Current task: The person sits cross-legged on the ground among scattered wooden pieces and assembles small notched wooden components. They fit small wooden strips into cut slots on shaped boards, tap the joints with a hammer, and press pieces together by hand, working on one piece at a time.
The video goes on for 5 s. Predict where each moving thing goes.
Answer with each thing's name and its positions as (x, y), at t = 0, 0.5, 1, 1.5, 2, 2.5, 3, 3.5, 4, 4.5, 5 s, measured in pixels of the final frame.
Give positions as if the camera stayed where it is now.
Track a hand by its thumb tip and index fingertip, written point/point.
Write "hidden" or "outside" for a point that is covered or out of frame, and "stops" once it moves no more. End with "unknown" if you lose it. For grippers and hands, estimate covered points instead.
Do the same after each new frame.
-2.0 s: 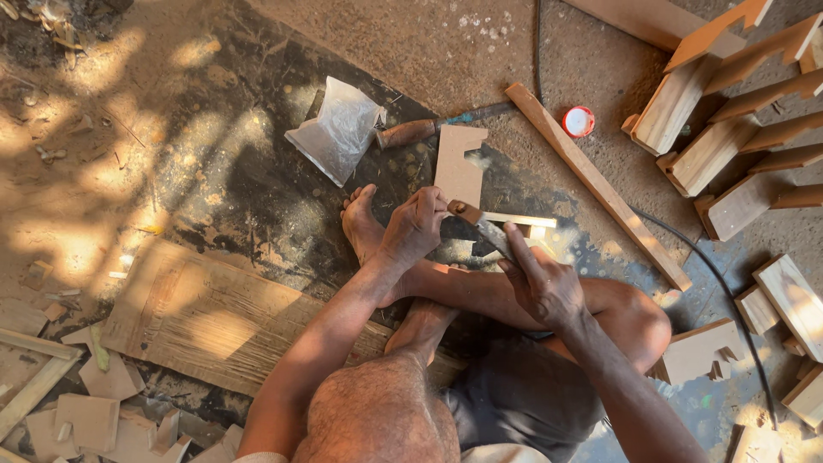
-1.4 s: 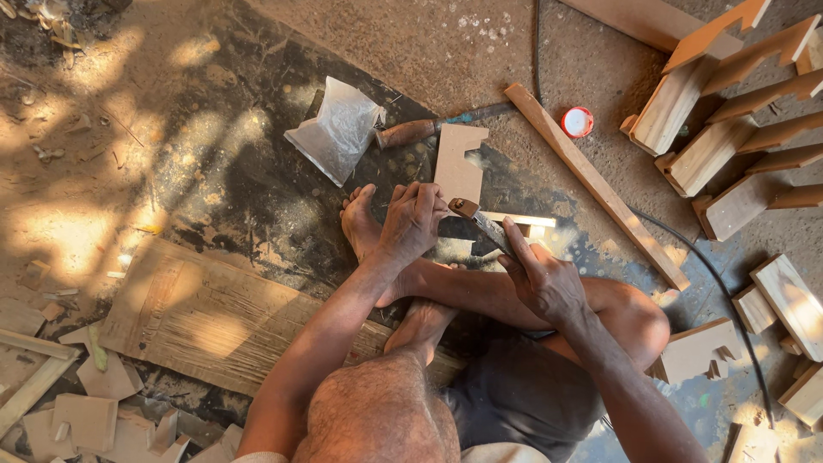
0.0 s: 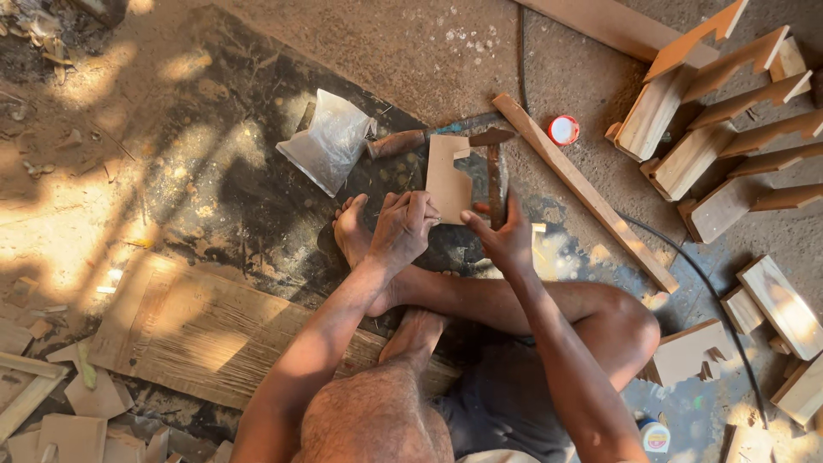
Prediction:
hammer with worn handle: (496, 174) (487, 178) (487, 179) (486, 180) (486, 179) (486, 180) (483, 181) (483, 180) (487, 184) (493, 236) (469, 242)
left hand: (433, 216)/(429, 205) (429, 229)/(430, 207) (428, 224)/(433, 210) (428, 225)/(432, 211) (427, 233)/(416, 203) (432, 241)/(419, 213) (439, 202)/(425, 179) (440, 206)/(433, 193) stops
right hand: (465, 216)/(501, 178) (456, 219)/(477, 196) (458, 219)/(477, 194) (457, 218)/(474, 203) (458, 218)/(475, 203) (457, 218)/(474, 203) (457, 220)/(480, 187) (456, 220)/(478, 188) (467, 217)/(489, 187) (492, 265)/(513, 225) (484, 270)/(488, 229)

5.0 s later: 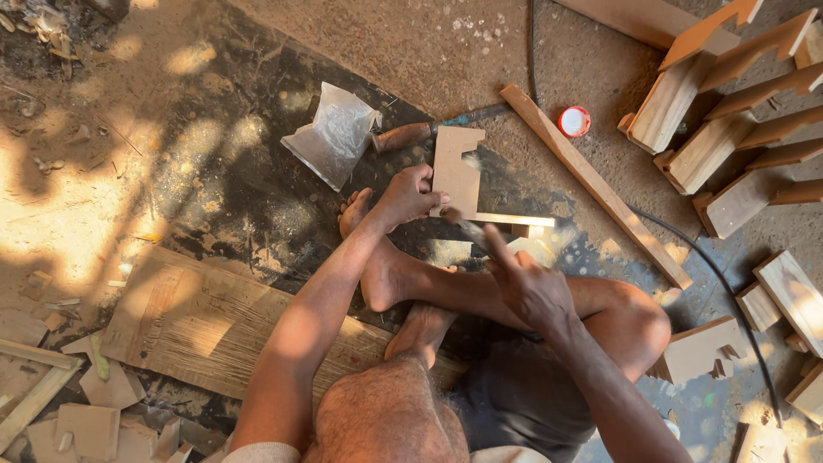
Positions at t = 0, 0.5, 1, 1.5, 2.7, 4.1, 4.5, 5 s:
hammer with worn handle: (476, 235) (484, 227) (510, 241) (475, 233) (476, 235) (502, 190) (501, 198) (492, 199)
left hand: (447, 196)/(440, 183) (448, 199)/(442, 185) (449, 199)/(440, 187) (448, 197)/(439, 184) (447, 195)/(439, 186) (400, 151)/(395, 144) (392, 109)/(388, 98) (421, 167)/(426, 148)
right hand: (491, 264)/(495, 223) (498, 261)/(508, 221) (505, 264)/(527, 228) (492, 261)/(496, 220) (492, 265)/(492, 226) (487, 226)/(531, 182) (485, 234)/(533, 188) (479, 236)/(528, 192)

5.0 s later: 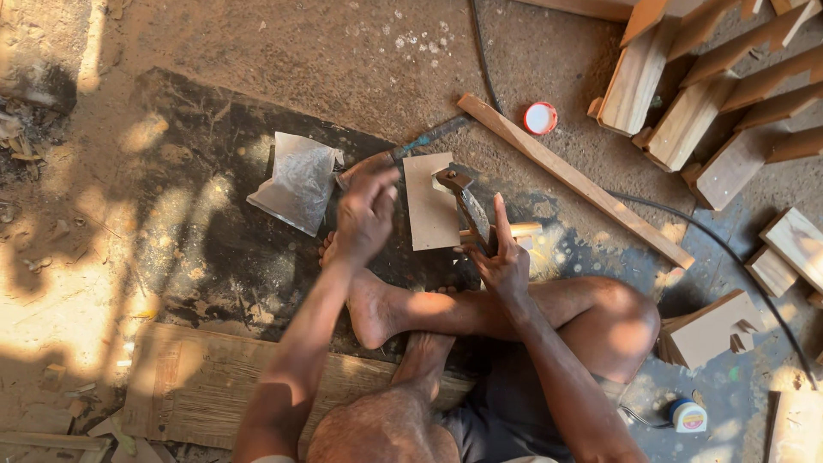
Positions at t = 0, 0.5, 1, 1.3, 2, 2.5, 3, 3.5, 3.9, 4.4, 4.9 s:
hammer with worn handle: (471, 208) (464, 207) (464, 207) (463, 207) (501, 253) (481, 258) (493, 254) (485, 257) (481, 256) (472, 204) (469, 203)
left hand: (390, 193)/(391, 174) (434, 243)/(431, 228) (432, 242)/(428, 227) (436, 242)/(432, 230) (442, 241)/(436, 233) (441, 242)/(436, 233) (444, 240)/(435, 229) (445, 237)/(436, 228) (441, 241)/(437, 231) (434, 222)/(403, 199) (443, 220)/(429, 206)
right hand: (465, 248)/(504, 196) (457, 247)/(504, 196) (455, 247)/(503, 196) (456, 246)/(502, 196) (506, 289)/(524, 249) (502, 291)/(503, 254) (507, 289)/(515, 251) (502, 293)/(505, 253) (499, 289)/(502, 249) (458, 246)/(496, 196) (457, 242)/(493, 194)

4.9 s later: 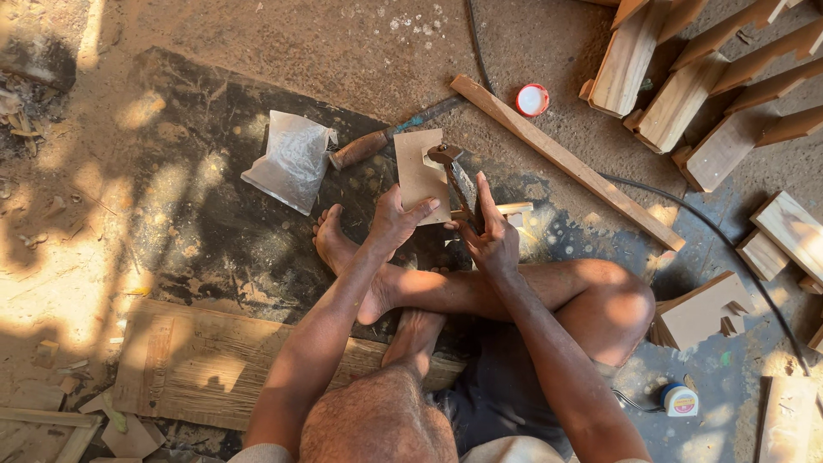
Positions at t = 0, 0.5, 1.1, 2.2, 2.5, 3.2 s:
hammer with worn handle: (462, 184) (482, 197) (486, 229) (469, 229) stops
right hand: (450, 224)/(485, 174) (480, 232)/(505, 190) (495, 266)/(505, 228) (490, 264)/(491, 225) (489, 268)/(484, 233) (486, 256)/(485, 217)

